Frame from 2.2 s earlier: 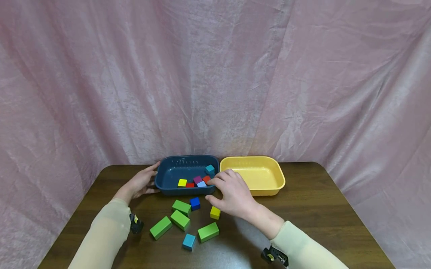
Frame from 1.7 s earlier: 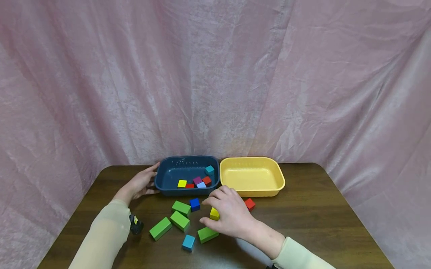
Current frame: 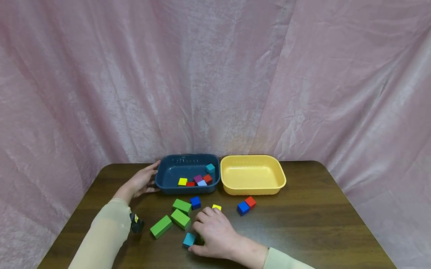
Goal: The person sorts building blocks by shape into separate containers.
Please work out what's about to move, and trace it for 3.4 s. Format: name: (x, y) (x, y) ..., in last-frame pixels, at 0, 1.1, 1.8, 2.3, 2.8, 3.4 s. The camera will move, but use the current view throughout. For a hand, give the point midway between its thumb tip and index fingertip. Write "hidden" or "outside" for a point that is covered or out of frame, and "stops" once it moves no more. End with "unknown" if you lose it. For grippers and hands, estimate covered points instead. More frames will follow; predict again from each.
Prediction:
light blue cube: (189, 241) (190, 240) (200, 216) (211, 195) (214, 181) (211, 165)
right hand: (190, 240) (190, 239) (201, 217) (212, 196) (215, 182) (212, 166)

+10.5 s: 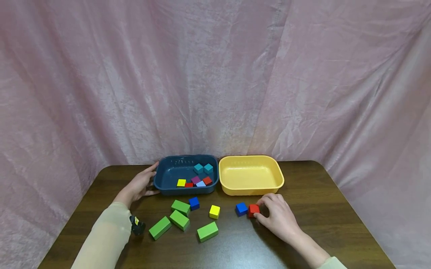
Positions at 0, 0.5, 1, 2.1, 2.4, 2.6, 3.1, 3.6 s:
red cube: (254, 211) (255, 201) (251, 191) (231, 172) (231, 172) (230, 171) (227, 170) (220, 167)
right hand: (254, 210) (255, 202) (251, 192) (232, 172) (231, 172) (231, 171) (227, 170) (219, 166)

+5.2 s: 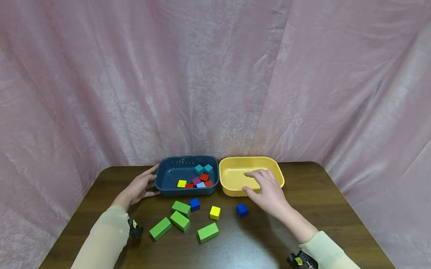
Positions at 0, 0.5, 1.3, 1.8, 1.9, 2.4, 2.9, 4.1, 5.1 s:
dark blue cube: (242, 210) (242, 210) (242, 210) (242, 210) (242, 210) (242, 210) (241, 211) (239, 200) (225, 173)
right hand: (241, 181) (250, 197) (246, 207) (244, 206) (244, 207) (241, 207) (241, 210) (238, 201) (225, 173)

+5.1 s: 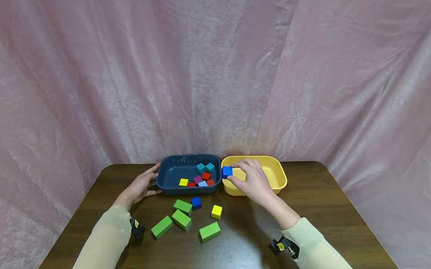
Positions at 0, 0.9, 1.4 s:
dark blue cube: (227, 173) (218, 168) (213, 166)
right hand: (227, 172) (218, 168) (213, 166)

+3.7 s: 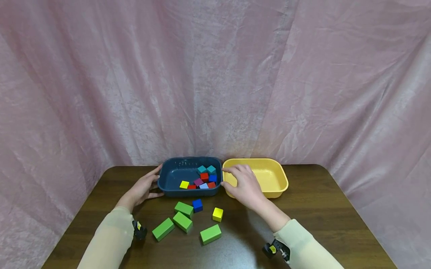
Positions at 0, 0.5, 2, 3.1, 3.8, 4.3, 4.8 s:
right hand: (220, 176) (222, 184) (220, 213) (219, 214) (218, 214) (219, 213) (220, 208)

